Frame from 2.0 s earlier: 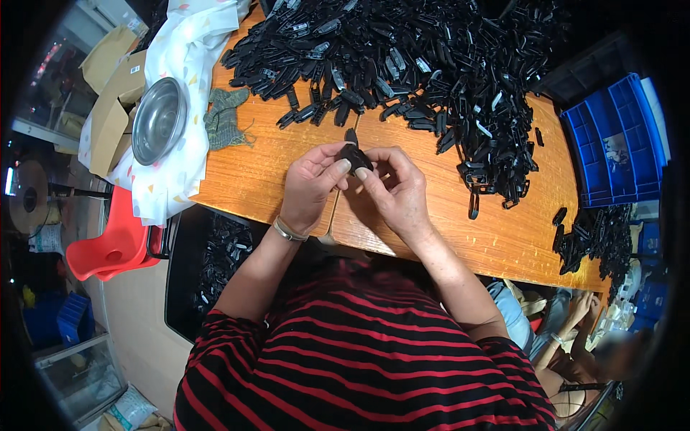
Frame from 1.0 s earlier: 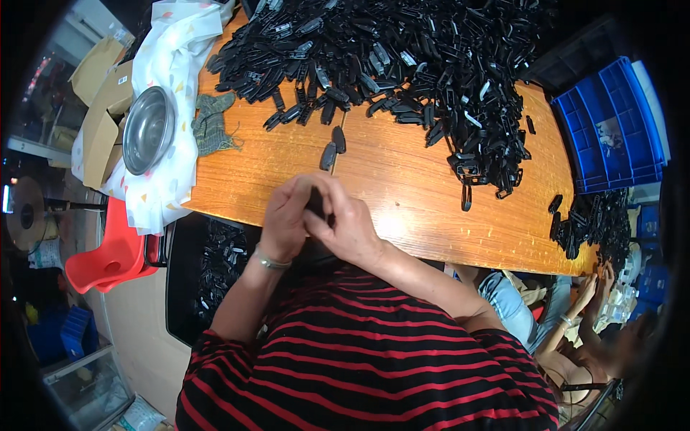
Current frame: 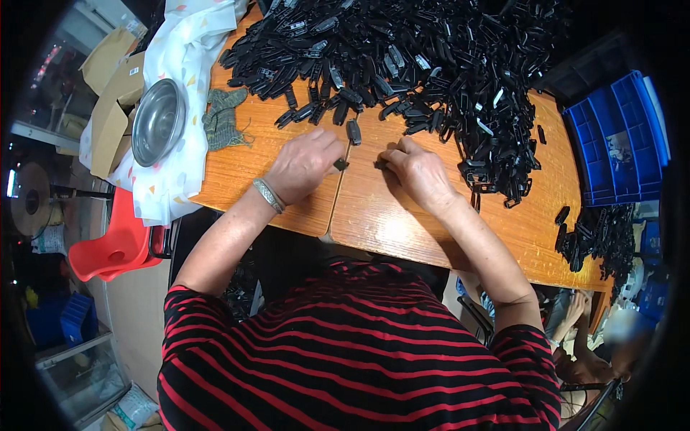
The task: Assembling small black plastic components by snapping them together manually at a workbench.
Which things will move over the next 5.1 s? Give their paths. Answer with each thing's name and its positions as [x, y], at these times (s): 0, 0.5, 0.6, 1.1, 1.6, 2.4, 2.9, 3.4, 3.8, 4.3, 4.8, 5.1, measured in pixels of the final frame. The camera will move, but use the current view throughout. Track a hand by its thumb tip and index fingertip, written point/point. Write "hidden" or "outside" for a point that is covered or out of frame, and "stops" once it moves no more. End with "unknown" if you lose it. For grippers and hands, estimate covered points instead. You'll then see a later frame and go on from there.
black plastic cover: [340, 164] [350, 162] [353, 159] [354, 155] [349, 156] [327, 195] hidden hidden hidden hidden hidden hidden
black plastic frame: [382, 164] [371, 154] [367, 152] [365, 155] [362, 158] hidden hidden hidden hidden hidden hidden hidden
black plastic cover: [354, 133] [354, 133] [354, 133] [354, 133] [354, 133] [354, 133] [354, 133] [353, 137] [343, 142] [353, 151] [357, 151] [350, 162]
black plastic frame: hidden hidden hidden hidden hidden hidden [413, 132] [389, 154] [370, 152] [368, 154] [369, 154] [360, 167]
left hand: [335, 162]/[337, 156] [343, 157]/[353, 156] [346, 157]/[354, 154] [352, 158]/[357, 148] [347, 160]/[351, 143] [321, 175]/[332, 194] [311, 159]/[315, 149] [346, 140]/[347, 131] [344, 152]/[347, 134] [351, 157]/[353, 137] [354, 159]/[357, 140] [350, 161]/[361, 158]
right hand: [392, 167]/[388, 155] [372, 165]/[377, 154] [365, 163]/[371, 155] [365, 165]/[370, 153] [363, 167]/[366, 153] [328, 204]/[339, 170] [417, 134]/[419, 124] [395, 164]/[401, 154] [368, 164]/[375, 148] [365, 164]/[370, 149] [366, 164]/[371, 151] [356, 174]/[374, 147]

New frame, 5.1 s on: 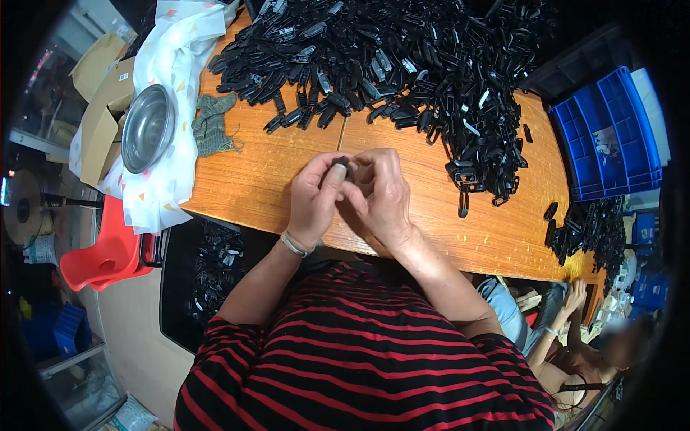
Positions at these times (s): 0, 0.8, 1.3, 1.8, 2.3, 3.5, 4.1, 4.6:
black plastic cover: hidden hidden [371, 144] [371, 150] [369, 143] [338, 169] [335, 183] [294, 225]
black plastic frame: hidden hidden [379, 156] [386, 158] [398, 182] [352, 170] [346, 189] hidden
left hand: [339, 164]/[350, 161] [248, 216]/[250, 206] [349, 156]/[353, 147] [362, 141]/[378, 138] [364, 144]/[369, 136] [335, 175]/[338, 156] [331, 183]/[340, 173] [290, 204]/[302, 216]
right hand: [346, 177]/[362, 150] [409, 126]/[403, 110] [391, 154]/[389, 146] [390, 166]/[387, 148] [402, 187]/[409, 175] [350, 184]/[356, 169] [336, 200]/[347, 180] [299, 241]/[298, 207]

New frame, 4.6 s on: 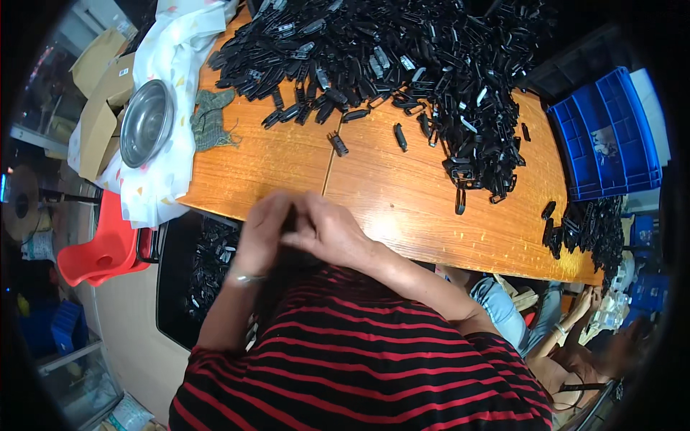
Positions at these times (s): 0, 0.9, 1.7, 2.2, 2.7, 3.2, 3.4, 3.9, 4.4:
black plastic cover: [337, 143] [341, 149] [348, 162] [345, 157] [343, 164] [306, 197] hidden hidden hidden
black plastic frame: [400, 137] [392, 156] [357, 153] [358, 157] [354, 173] hidden hidden hidden hidden
black plastic cover: [272, 119] [272, 119] [272, 119] [272, 119] [272, 119] [272, 119] [272, 119] [287, 132] [304, 147]
black plastic frame: [356, 114] [356, 114] [356, 114] [356, 114] [356, 114] [356, 114] [356, 114] [354, 134] [352, 154]
left hand: [285, 199]/[297, 212] [331, 152]/[335, 141] [342, 166]/[348, 152] [342, 162]/[345, 146] [345, 169]/[350, 153] [297, 179]/[310, 196] [234, 223]/[234, 218] [274, 122]/[267, 111] [313, 150]/[301, 137]
right hand: [294, 237]/[293, 203] [395, 164]/[405, 154] [360, 165]/[366, 148] [358, 168]/[362, 156] [347, 180]/[355, 163] [299, 216]/[308, 190] [323, 165]/[330, 147] [350, 129]/[367, 122] [350, 162]/[357, 147]

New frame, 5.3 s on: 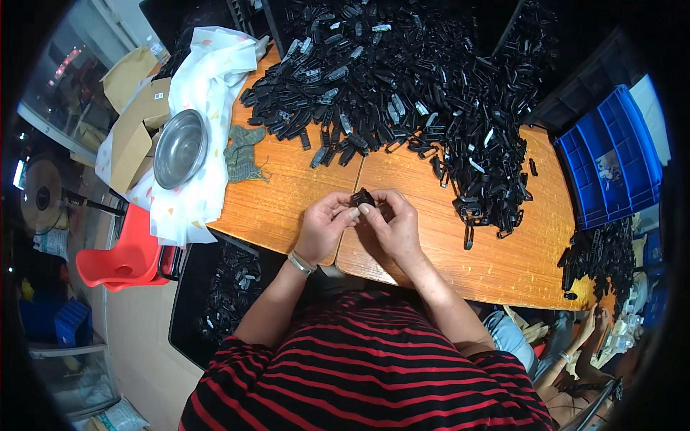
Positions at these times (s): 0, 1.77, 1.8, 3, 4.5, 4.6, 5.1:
black plastic cover: [358, 199] [304, 253] [304, 253] hidden hidden hidden hidden
black plastic cover: [319, 157] [319, 157] [319, 157] [323, 173] [349, 200] hidden hidden
black plastic frame: hidden hidden hidden [395, 190] [356, 208] hidden hidden
left hand: [354, 210]/[358, 198] [307, 238]/[305, 251] [291, 248]/[287, 255] [321, 177]/[320, 164] [348, 200]/[358, 195] [349, 202]/[360, 205] [263, 250]/[262, 255]
right hand: [363, 207]/[370, 200] [339, 244]/[348, 229] [353, 228]/[361, 217] [401, 193]/[403, 188] [355, 210]/[367, 190] [346, 220]/[358, 196] [327, 239]/[330, 222]

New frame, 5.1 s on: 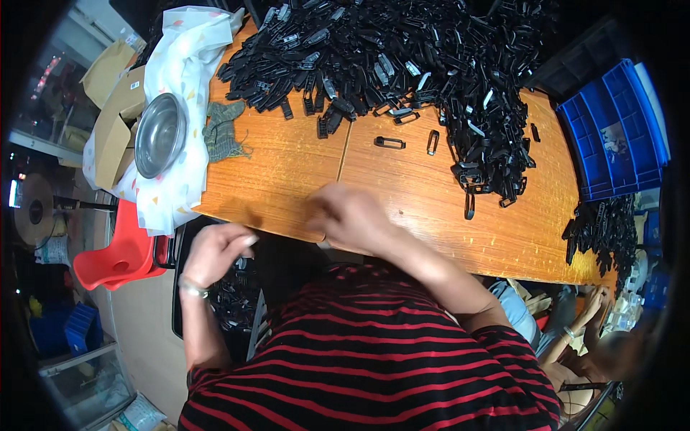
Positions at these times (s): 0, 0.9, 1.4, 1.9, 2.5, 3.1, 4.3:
black plastic cover: [322, 127] [327, 139] [350, 156] [352, 168] [304, 216] hidden hidden
black plastic frame: [390, 142] [385, 177] [366, 158] [366, 179] hidden hidden hidden
black plastic cover: [334, 122] [334, 122] [334, 122] [334, 122] [334, 122] [334, 119] [362, 150]
black plastic frame: [432, 142] [432, 142] [432, 142] [432, 142] [432, 142] [426, 146] [375, 155]
left hand: [250, 232]/[250, 236] [322, 142]/[325, 129] [350, 165]/[354, 147] [351, 173]/[356, 159] [297, 193]/[308, 209] [333, 129]/[328, 112] [358, 158]/[361, 142]
right hand: [316, 215]/[318, 196] [388, 181]/[391, 171] [367, 168]/[371, 150] [356, 186]/[365, 165] [329, 227]/[323, 195] [436, 149]/[426, 137] [373, 163]/[379, 152]

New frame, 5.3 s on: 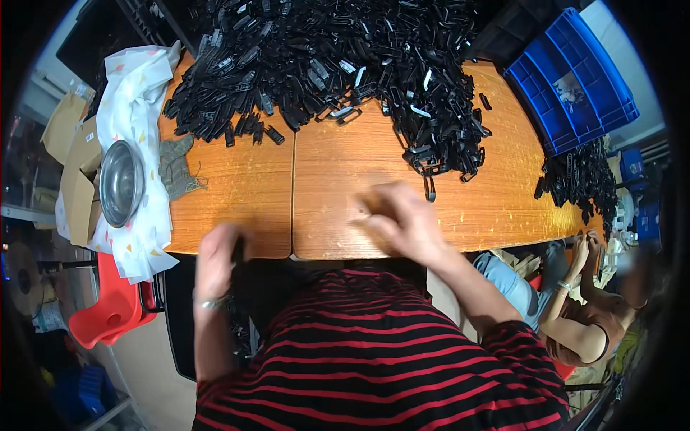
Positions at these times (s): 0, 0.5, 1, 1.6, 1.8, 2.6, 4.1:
black plastic cover: [275, 135] [275, 135] [280, 138] [289, 154] [291, 154] [309, 162] hidden
left hand: [240, 232]/[248, 241] [229, 236]/[225, 226] [270, 138]/[279, 125] [298, 158]/[284, 149] [302, 163]/[290, 155] [308, 166]/[309, 150] [214, 246]/[211, 234]
right hand: [375, 216]/[378, 189] [410, 169]/[415, 140] [361, 160]/[357, 146] [316, 165]/[334, 153] [324, 160]/[334, 146] [327, 168]/[330, 154] [344, 161]/[352, 147]

